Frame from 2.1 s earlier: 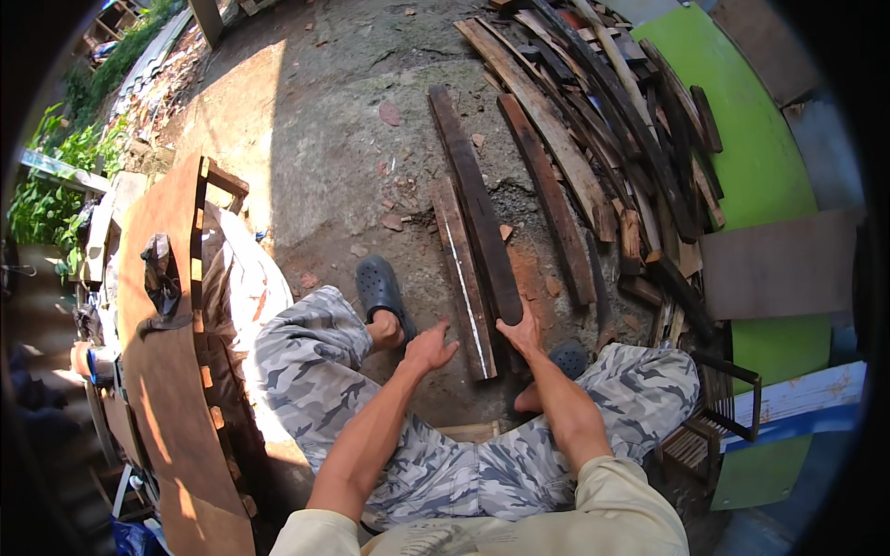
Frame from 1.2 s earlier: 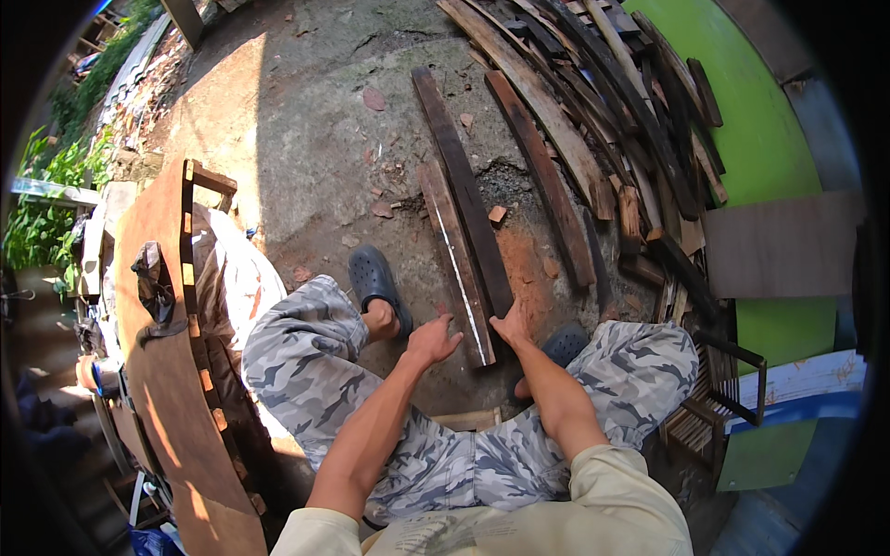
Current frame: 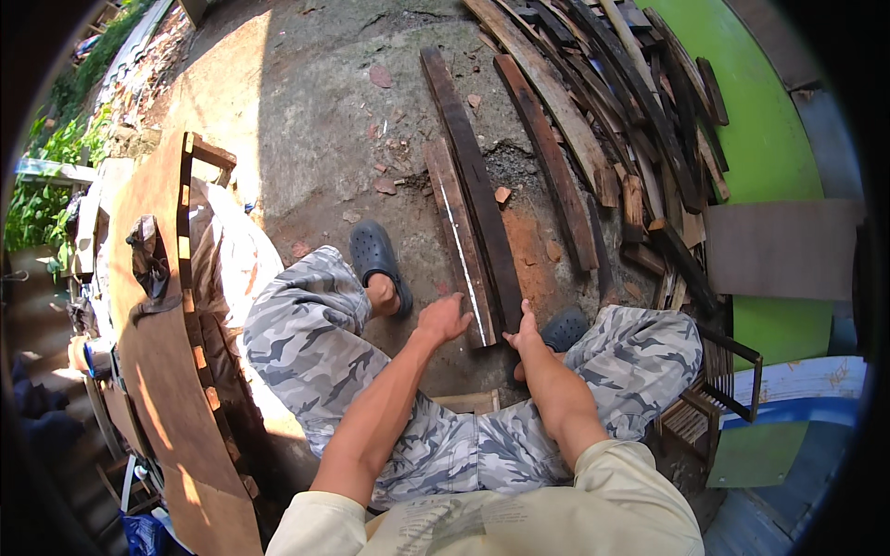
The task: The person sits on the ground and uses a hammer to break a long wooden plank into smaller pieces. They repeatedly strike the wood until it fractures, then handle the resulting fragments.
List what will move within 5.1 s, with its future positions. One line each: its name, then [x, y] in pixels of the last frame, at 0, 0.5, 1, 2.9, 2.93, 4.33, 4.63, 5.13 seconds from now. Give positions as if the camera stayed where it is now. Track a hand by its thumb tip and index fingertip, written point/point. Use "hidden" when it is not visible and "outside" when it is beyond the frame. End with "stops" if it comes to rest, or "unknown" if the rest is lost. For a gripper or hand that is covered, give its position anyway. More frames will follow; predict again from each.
left hand: [469, 317]/[458, 298] [468, 316]/[455, 295] [473, 318]/[462, 298] [478, 273]/[450, 276] [478, 273]/[450, 276] [484, 275]/[455, 275] [479, 266]/[454, 264] [485, 258]/[449, 258]
right hand: [526, 297]/[517, 309] [527, 296]/[519, 309] [525, 295]/[514, 306] [485, 347]/[479, 348] [486, 347]/[480, 347] [493, 345]/[487, 344] [491, 340]/[487, 338] [494, 332]/[490, 332]

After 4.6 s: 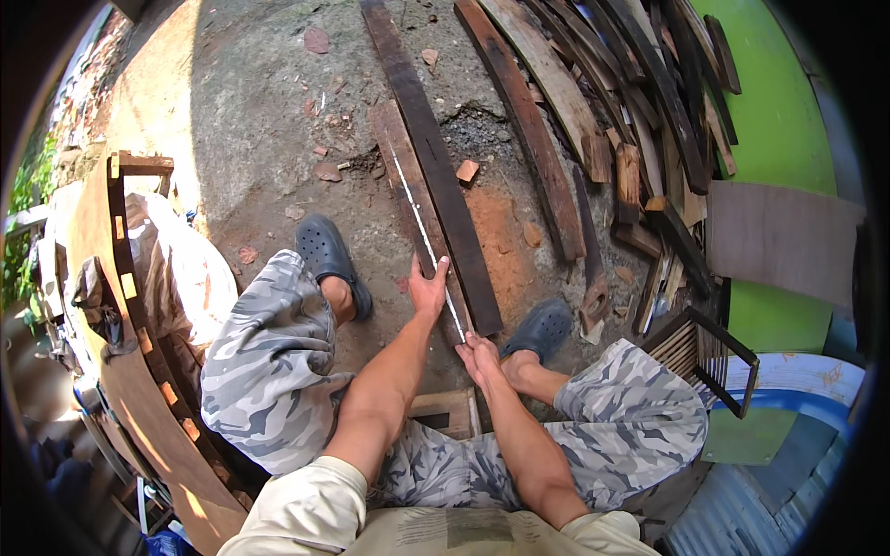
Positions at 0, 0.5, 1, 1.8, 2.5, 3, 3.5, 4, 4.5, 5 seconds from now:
long dark flat plank: [435, 161] [435, 161] [431, 152] [425, 146] [440, 147] [435, 149] [431, 156] [433, 156] [431, 153] [423, 149]
brown plank with white stripe: [420, 222] [423, 218] [418, 210] [415, 209] [420, 207] [417, 208] [415, 206] [415, 207] [416, 208] [412, 200]
reddish-brown plank: [531, 126] [531, 126] [531, 126] [531, 126] [531, 126] [531, 126] [531, 126] [528, 121] [510, 119] [522, 125]
left hand: [447, 260]/[419, 254] [454, 251]/[412, 248] [463, 224]/[399, 220] [455, 232]/[396, 220] [454, 231]/[402, 215] [450, 234]/[398, 226] [447, 231]/[391, 218] [448, 234]/[393, 223] [448, 233]/[392, 221] [454, 228]/[406, 197]
right hand: [467, 335]/[462, 331] [470, 326]/[465, 324] [490, 308]/[502, 310] [464, 322]/[489, 289] [454, 320]/[482, 291] [449, 321]/[479, 289] [481, 296]/[496, 270] [541, 247]/[577, 223] [522, 259]/[552, 232] [543, 255]/[570, 235]

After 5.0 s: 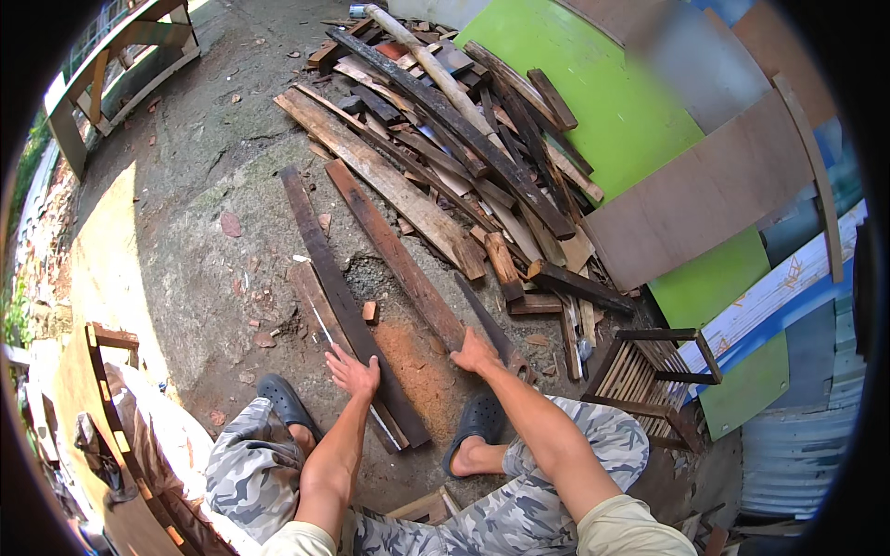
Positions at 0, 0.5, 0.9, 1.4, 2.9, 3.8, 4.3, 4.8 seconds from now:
reddish-brown plank: [398, 259] [390, 237] stops
long dark weathered beam: [466, 125] [466, 125] [466, 125] [466, 125] [445, 110] [434, 117] [435, 117] [424, 112]
short dark board: hidden [454, 147] [447, 143] [424, 126] stops
left hand: [376, 361]/[329, 347] [387, 337]/[348, 314] [389, 337]/[355, 315] unknown
right hand: [452, 355]/[471, 329] [470, 312]/[480, 303] [493, 186]/[510, 184] [501, 165]/[512, 164] [517, 192]/[547, 180] [492, 219]/[519, 207] stops

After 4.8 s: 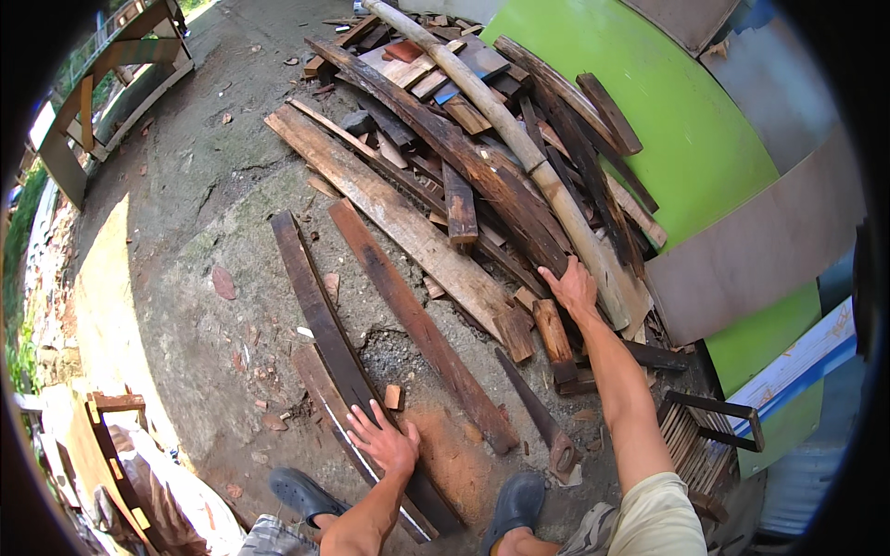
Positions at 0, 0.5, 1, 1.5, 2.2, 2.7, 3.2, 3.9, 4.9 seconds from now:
long dark weathered beam: [455, 149] [434, 164] [427, 162] [431, 167] [413, 235] stops
short dark board: [459, 196] [459, 196] [459, 196] [459, 196] [459, 196] [440, 189] [434, 209] hidden outside
left hand: [408, 422]/[371, 400] [410, 422]/[371, 399] [408, 422]/[371, 399] [408, 421]/[371, 398] [407, 420]/[372, 399] [413, 424]/[374, 401] [412, 423]/[373, 401] [363, 421]/[358, 416] [367, 515]/[390, 512]
right hand: [542, 269]/[572, 261] [511, 301]/[547, 282] [504, 303]/[539, 285] [512, 319]/[536, 291] [463, 281]/[483, 266] [446, 226]/[478, 224] [447, 229]/[454, 237] [576, 537]/[582, 508] [533, 505]/[526, 485]

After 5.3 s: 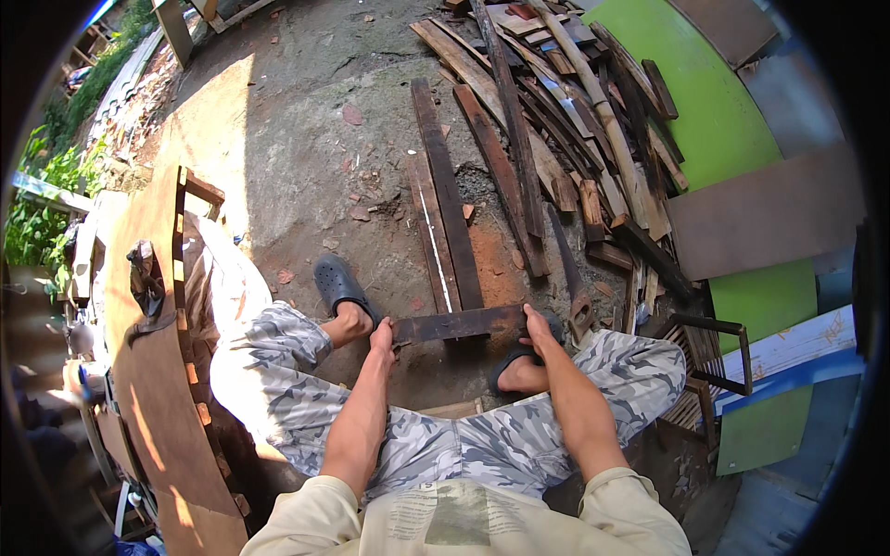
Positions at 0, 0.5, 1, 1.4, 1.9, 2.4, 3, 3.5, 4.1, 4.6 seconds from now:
short dark board: [458, 325] [445, 326] [426, 325] [425, 328] [429, 330] [423, 334] stops
left hand: [386, 314]/[396, 320] [371, 324]/[385, 332] [348, 318]/[361, 332] [344, 313]/[369, 330] [352, 310]/[372, 331] [348, 318]/[370, 335] [345, 318]/[367, 334] [346, 320]/[363, 334] [345, 321]/[362, 336] [352, 324]/[371, 339]
right hand: [525, 300]/[520, 308] [513, 304]/[507, 311] [500, 302]/[495, 310] [501, 306]/[498, 313] [506, 307]/[500, 319] [501, 304]/[498, 317] [493, 309]/[489, 316] [488, 315]/[490, 319] stops

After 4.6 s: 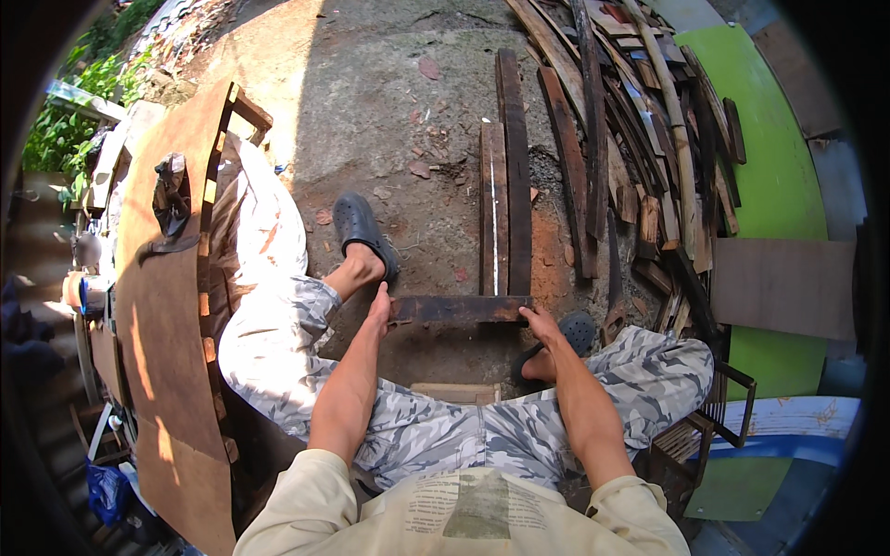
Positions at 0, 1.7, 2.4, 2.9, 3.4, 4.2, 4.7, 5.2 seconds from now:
short dark board: [460, 309] [496, 260] [510, 268] [481, 273] [488, 287] [493, 294] [497, 290] [503, 290]
wooden-handled hammer: hidden hidden [585, 348] [555, 344] [544, 346] [560, 348] [578, 310] [556, 302]
left hand: [383, 280]/[399, 299] [434, 189]/[461, 167] [498, 236]/[522, 255] [491, 286]/[472, 267] [488, 312]/[469, 279] [499, 315]/[458, 289] [502, 318]/[473, 292] [496, 321]/[477, 290]
right hand: [522, 306]/[527, 307] [544, 334]/[539, 328] [523, 327]/[507, 330] [541, 335]/[540, 347] [535, 340]/[550, 351] [553, 328]/[549, 335] [574, 311]/[571, 319] [554, 306]/[559, 309]

